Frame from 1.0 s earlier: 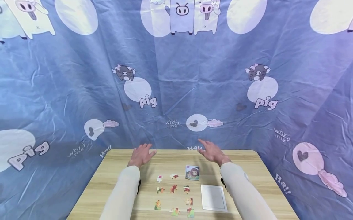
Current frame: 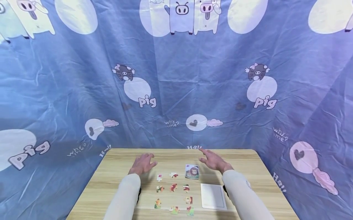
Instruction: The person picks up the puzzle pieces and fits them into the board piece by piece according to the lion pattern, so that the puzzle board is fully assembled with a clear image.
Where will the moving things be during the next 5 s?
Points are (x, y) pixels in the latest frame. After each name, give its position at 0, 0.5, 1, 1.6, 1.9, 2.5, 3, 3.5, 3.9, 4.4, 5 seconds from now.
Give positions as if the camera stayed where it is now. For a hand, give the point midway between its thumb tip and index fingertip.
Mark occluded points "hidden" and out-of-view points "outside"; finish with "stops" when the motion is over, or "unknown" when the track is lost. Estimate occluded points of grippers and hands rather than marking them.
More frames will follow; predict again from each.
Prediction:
left hand: (158, 161) (157, 166) (158, 171) (158, 176) (159, 177) (160, 179) stops
right hand: (203, 154) (204, 160) (208, 166) (210, 172) (211, 175) (213, 183) (215, 188) (218, 189) (220, 191) (222, 195) (223, 198)

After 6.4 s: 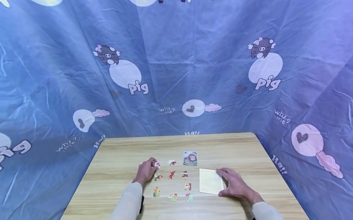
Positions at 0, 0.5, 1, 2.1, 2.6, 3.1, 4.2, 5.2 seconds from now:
white puzzle piece with pink spot: (157, 165) (158, 164) (165, 164) (182, 168) (186, 169) (192, 171) (197, 172) (199, 171)
left hand: (160, 166) (161, 164) (167, 165) (185, 170) (189, 171) (195, 173) (199, 174) (201, 173)

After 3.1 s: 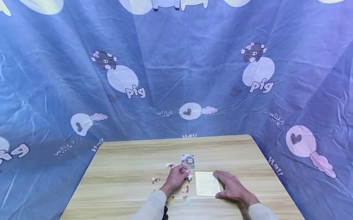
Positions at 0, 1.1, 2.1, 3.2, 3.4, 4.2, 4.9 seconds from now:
white puzzle piece with pink spot: (189, 174) (194, 174) (196, 173) stops
left hand: (192, 175) (196, 176) (198, 175) (199, 175) (199, 174) (201, 178) (201, 177)

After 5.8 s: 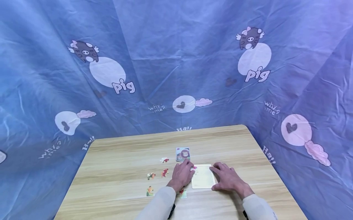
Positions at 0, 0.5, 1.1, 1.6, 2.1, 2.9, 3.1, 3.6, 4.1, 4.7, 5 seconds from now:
left hand: (198, 171) (199, 171) (192, 170) (186, 168) (181, 167) (171, 162) (169, 162) stops

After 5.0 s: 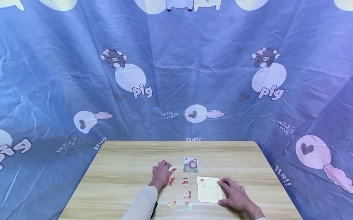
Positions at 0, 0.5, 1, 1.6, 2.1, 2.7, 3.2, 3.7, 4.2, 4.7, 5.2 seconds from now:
white puzzle piece with red-brown mane: (173, 169) (173, 169) (173, 170) (175, 169) (178, 169) (186, 172) (193, 175) (198, 177) (204, 179) (209, 181) (210, 181)
left hand: (175, 171) (175, 171) (175, 171) (176, 170) (180, 169) (188, 172) (195, 176) (199, 177) (205, 179) (210, 181) (211, 181)

